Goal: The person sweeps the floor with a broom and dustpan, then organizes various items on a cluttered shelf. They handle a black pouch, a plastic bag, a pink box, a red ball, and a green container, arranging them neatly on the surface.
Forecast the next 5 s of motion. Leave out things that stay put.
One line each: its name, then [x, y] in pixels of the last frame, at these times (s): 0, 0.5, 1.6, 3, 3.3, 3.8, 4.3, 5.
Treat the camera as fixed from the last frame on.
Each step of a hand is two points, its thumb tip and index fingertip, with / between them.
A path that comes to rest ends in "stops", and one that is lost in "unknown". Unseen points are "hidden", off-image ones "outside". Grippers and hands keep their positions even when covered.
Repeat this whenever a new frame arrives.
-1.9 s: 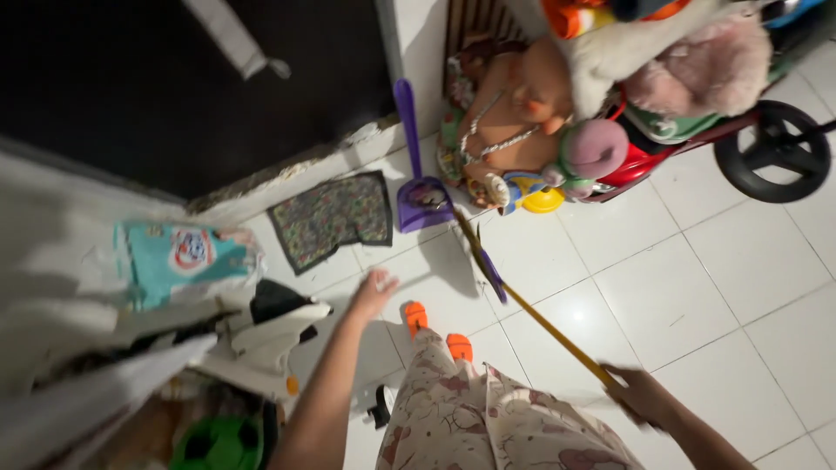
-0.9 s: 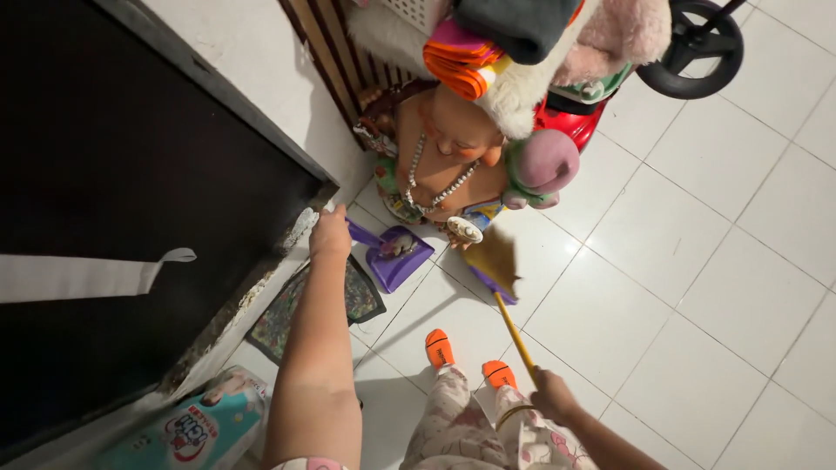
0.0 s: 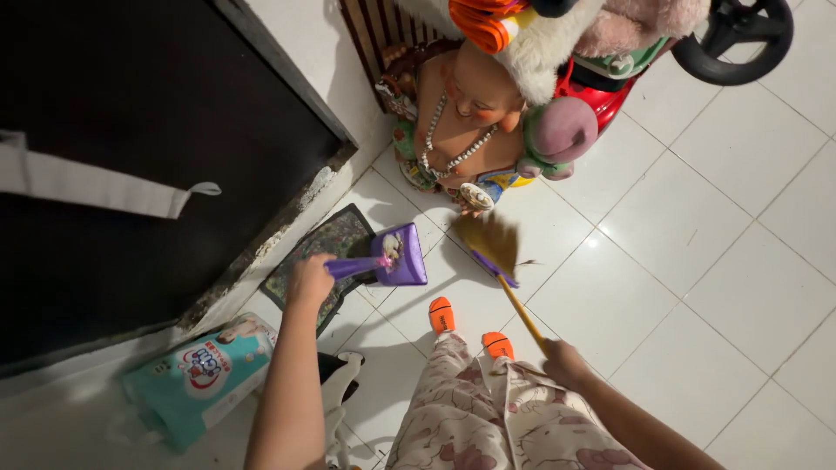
broom with yellow handle: [504, 282] [457, 227] [553, 275] [442, 346] [488, 306] [423, 312] [390, 282] [335, 186]
purple dustpan: [389, 258] [385, 301] [400, 329] [392, 338] [392, 332] [366, 316] [349, 270] [321, 187]
left hand: [325, 271]/[333, 256] [317, 338]/[320, 326] [349, 385]/[346, 375] [352, 377]/[351, 373] [344, 376]/[346, 369] [315, 352]/[318, 346] [300, 272]/[305, 264] [299, 155]/[305, 157]
right hand: [543, 364]/[540, 352] [514, 305]/[505, 281] [588, 343]/[585, 329] [546, 384]/[527, 368] [616, 371]/[587, 337] [475, 369]/[474, 364] [452, 288]/[446, 301] [332, 154]/[331, 170]

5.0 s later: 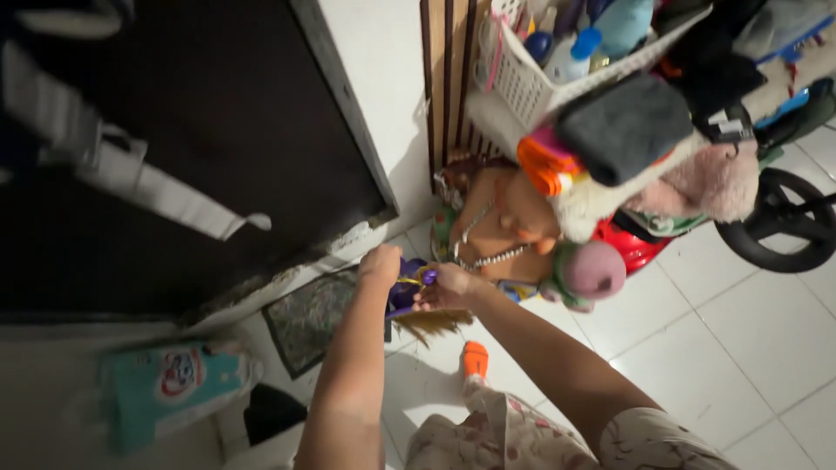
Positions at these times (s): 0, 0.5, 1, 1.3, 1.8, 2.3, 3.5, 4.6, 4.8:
broom with yellow handle: [428, 305] [406, 241] [392, 224] [390, 219] [392, 218] [392, 214] [384, 256] stops
purple dustpan: [402, 292] [402, 274] [393, 266] [395, 264] [393, 255] [399, 234] [415, 244] stops
stack of folded cloths, dark grey on top: [611, 133] [611, 133] [611, 133] [611, 133] [611, 133] [611, 133] [625, 98] [654, 118] [681, 100]
left hand: [393, 257]/[396, 259] [383, 194]/[381, 200] [352, 178]/[356, 173] [350, 164]/[354, 155] [354, 159]/[345, 144] [359, 152]/[346, 127] [550, 124]/[513, 126] [573, 139]/[566, 144] [627, 107]/[562, 111]
right hand: [427, 268]/[422, 283] [408, 189]/[394, 202] [377, 188]/[366, 186] [369, 173]/[358, 170] [383, 182]/[383, 173] [483, 207]/[471, 202] [688, 83]/[677, 78] [694, 100]/[711, 74] [698, 94]/[729, 61]

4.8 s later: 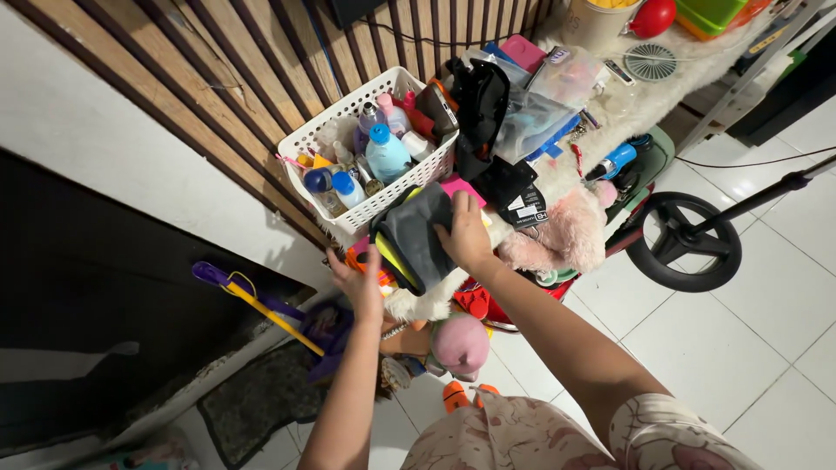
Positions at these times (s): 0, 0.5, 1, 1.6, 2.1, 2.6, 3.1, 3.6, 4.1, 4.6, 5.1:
stack of folded cloths, dark grey on top: [415, 238] [442, 225] [466, 199] stops
black strap harness: [479, 107] [479, 107] [493, 102] [540, 55] [545, 177] [562, 199] [517, 171] [515, 177] [501, 196] [521, 184] [479, 109]
clear zip bag of black parts: hidden hidden outside outside outside outside [585, 26] outside [660, 17] outside outside
left hand: [371, 247]/[327, 249] [457, 233]/[429, 201] [567, 152]/[528, 138] [577, 125]/[493, 115] [565, 145]/[539, 134] [598, 177]/[574, 150] [532, 140]/[518, 134] [518, 142]/[512, 141] [485, 175]/[504, 158] [533, 141]/[520, 138] [544, 73]/[529, 72]
right hand: [437, 225]/[451, 198] [516, 103]/[529, 90] [517, 73]/[519, 57] [587, 34]/outside [574, 164]/[555, 170] [580, 150]/[563, 142] [530, 104]/[508, 58] [545, 43]/[534, 9] [584, 149]/[553, 129] [583, 154]/[558, 125] [606, 44]/[595, 19]

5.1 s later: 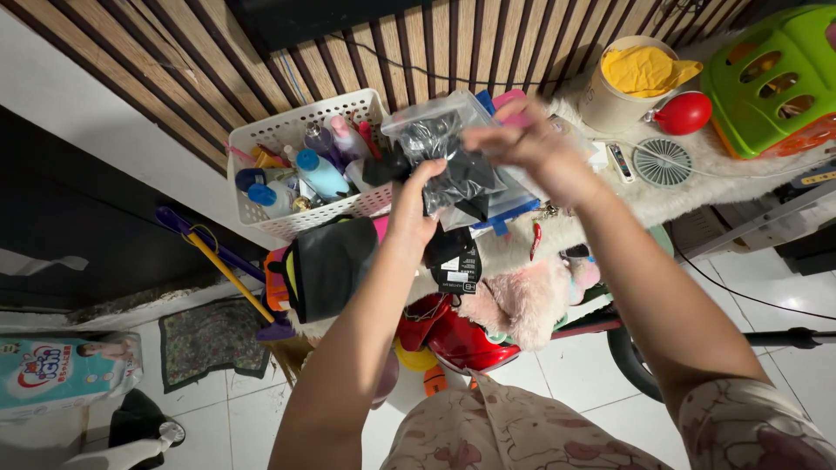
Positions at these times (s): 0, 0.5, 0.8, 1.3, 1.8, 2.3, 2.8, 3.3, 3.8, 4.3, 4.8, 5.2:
black strap harness: [392, 167] [387, 136] [451, 137] [440, 159] [439, 168] [423, 188] [440, 222] [404, 239] [407, 243] [446, 204] [471, 229] [473, 241]
clear zip bag of black parts: [444, 159] [441, 125] [424, 119] [398, 129] [396, 134] [389, 162] [409, 198] [405, 200] [402, 202] [420, 210] [434, 240] [444, 252]
small packet of pastel items: [564, 141] [555, 150] [542, 98] [480, 154] [476, 154] [563, 87] [542, 134] [488, 194] [497, 186] [528, 165] [489, 190] [502, 190]
large frosted pouch with blue trim: [494, 189] [494, 189] [494, 189] [494, 189] [462, 173] [526, 96] [495, 141] [482, 192] [495, 186] [529, 152] [488, 156] [513, 156]
left hand: [441, 161]/[438, 150] [435, 126]/[433, 123] [416, 122]/[420, 119] [395, 139]/[402, 137] [394, 147]/[401, 140] [389, 174]/[395, 163] [404, 209]/[409, 197] [412, 216]/[415, 206] [409, 214]/[419, 206] [390, 231]/[425, 207] [407, 261]/[433, 226] [422, 257]/[446, 222]
right hand: [512, 151]/[508, 120] [565, 141]/[614, 121] [560, 97]/[582, 69] [475, 158]/[524, 130] [473, 157]/[484, 129] [569, 104]/[572, 68] [549, 158]/[538, 114] [489, 205]/[498, 155] [498, 202]/[500, 156] [527, 178]/[537, 110] [479, 207]/[482, 138] [505, 204]/[499, 119]

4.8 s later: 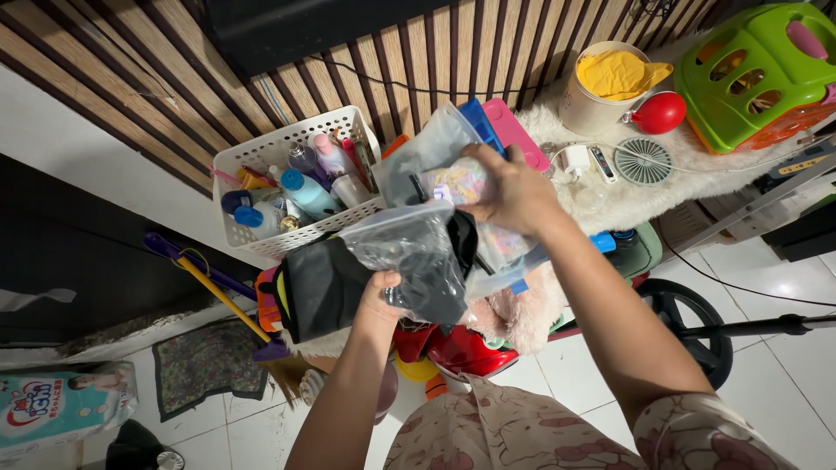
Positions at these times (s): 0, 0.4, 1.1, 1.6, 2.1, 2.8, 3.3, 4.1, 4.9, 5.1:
black strap harness: [457, 240] [461, 251] [451, 244] [453, 221] [459, 222] [460, 202] [475, 182] [421, 185] [427, 146] [432, 140]
clear zip bag of black parts: [411, 261] [416, 275] [409, 273] [425, 262] [439, 266] [435, 243] [451, 214] [444, 174] [475, 156] [481, 150]
small packet of pastel items: [470, 202] [477, 206] [471, 208] [468, 177] [469, 169] [479, 158] [493, 141] [489, 148] [481, 104] [481, 104]
large frosted pouch with blue trim: [451, 183] [459, 192] [464, 192] [463, 160] [462, 156] [473, 143] [488, 125] [476, 135] [493, 106] [502, 98]
red ball: [658, 112] [658, 112] [658, 112] [658, 112] [658, 112] [658, 112] [658, 112] [664, 117] [685, 36] [644, 46]
crumpled yellow bag: [617, 73] [617, 73] [617, 73] [597, 56] [583, 94] [628, 53] [636, 43] stops
cream paper tub: [600, 95] [600, 95] [600, 95] [607, 62] [608, 80] [629, 69] [633, 62] [627, 76] stops
left hand: [396, 275]/[420, 238] [410, 270]/[433, 234] [410, 260]/[434, 228] [426, 257]/[434, 225] [440, 245]/[439, 211] [439, 239]/[440, 207] [445, 221]/[447, 192] [434, 172]/[426, 174] [472, 160]/[381, 137] [477, 157]/[385, 133]
right hand: [463, 219]/[462, 151] [486, 216]/[474, 134] [643, 120]/[639, 121] [580, 77]/[629, 30] [587, 130]/[586, 117] [672, 82]/[652, 73] [642, 97]/[632, 89] [651, 139]/[689, 79] [662, 61]/[702, 6] [632, 66]/[653, 16]

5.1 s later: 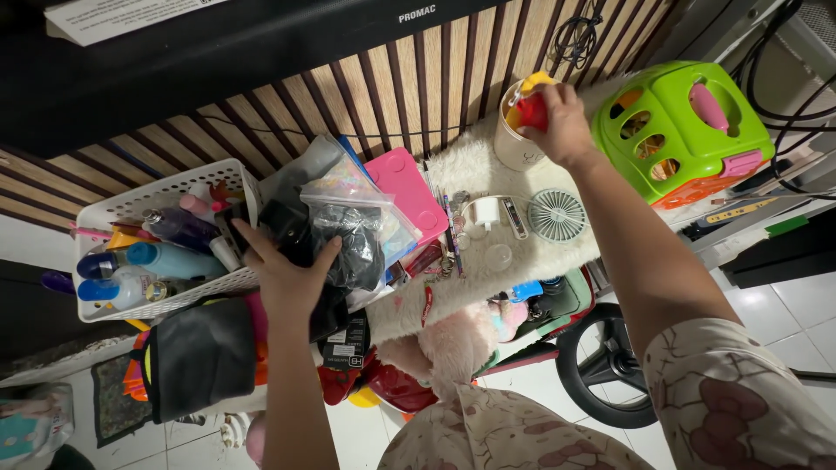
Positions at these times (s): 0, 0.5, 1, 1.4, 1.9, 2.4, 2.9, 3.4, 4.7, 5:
black strap harness: [287, 228] [278, 240] [338, 266] [339, 258] [339, 259] [317, 257] [319, 241] [339, 221] hidden hidden
clear zip bag of black parts: [346, 235] [337, 241] [315, 238] [322, 228] [333, 231] [333, 237] [340, 221] [372, 214] [341, 236] [346, 218]
large frosted pouch with blue trim: [340, 198] [325, 209] [323, 220] [331, 224] [335, 227] [335, 232] [343, 241] [359, 228] [359, 278] [365, 281]
black fabric item with pink band: [329, 313] [329, 313] [329, 313] [329, 313] [329, 313] [318, 320] [316, 309] [291, 309] [241, 241] [275, 236]
left hand: [338, 245]/[234, 223] [322, 244]/[285, 208] [334, 244]/[250, 234] [336, 233]/[270, 217] [297, 219]/[274, 205] [364, 330]/[292, 293] [324, 323]/[293, 290] [298, 327]/[285, 297] [277, 286]/[252, 260] [317, 273]/[306, 243]
right hand: [520, 134]/[536, 85] [484, 152]/[480, 140] [339, 219]/[344, 198] [335, 211]/[368, 187] [314, 236]/[354, 190] [322, 241]/[350, 195] [331, 218]/[354, 196] [373, 203]/[370, 210] [314, 261]/[366, 200] [331, 261]/[361, 202]

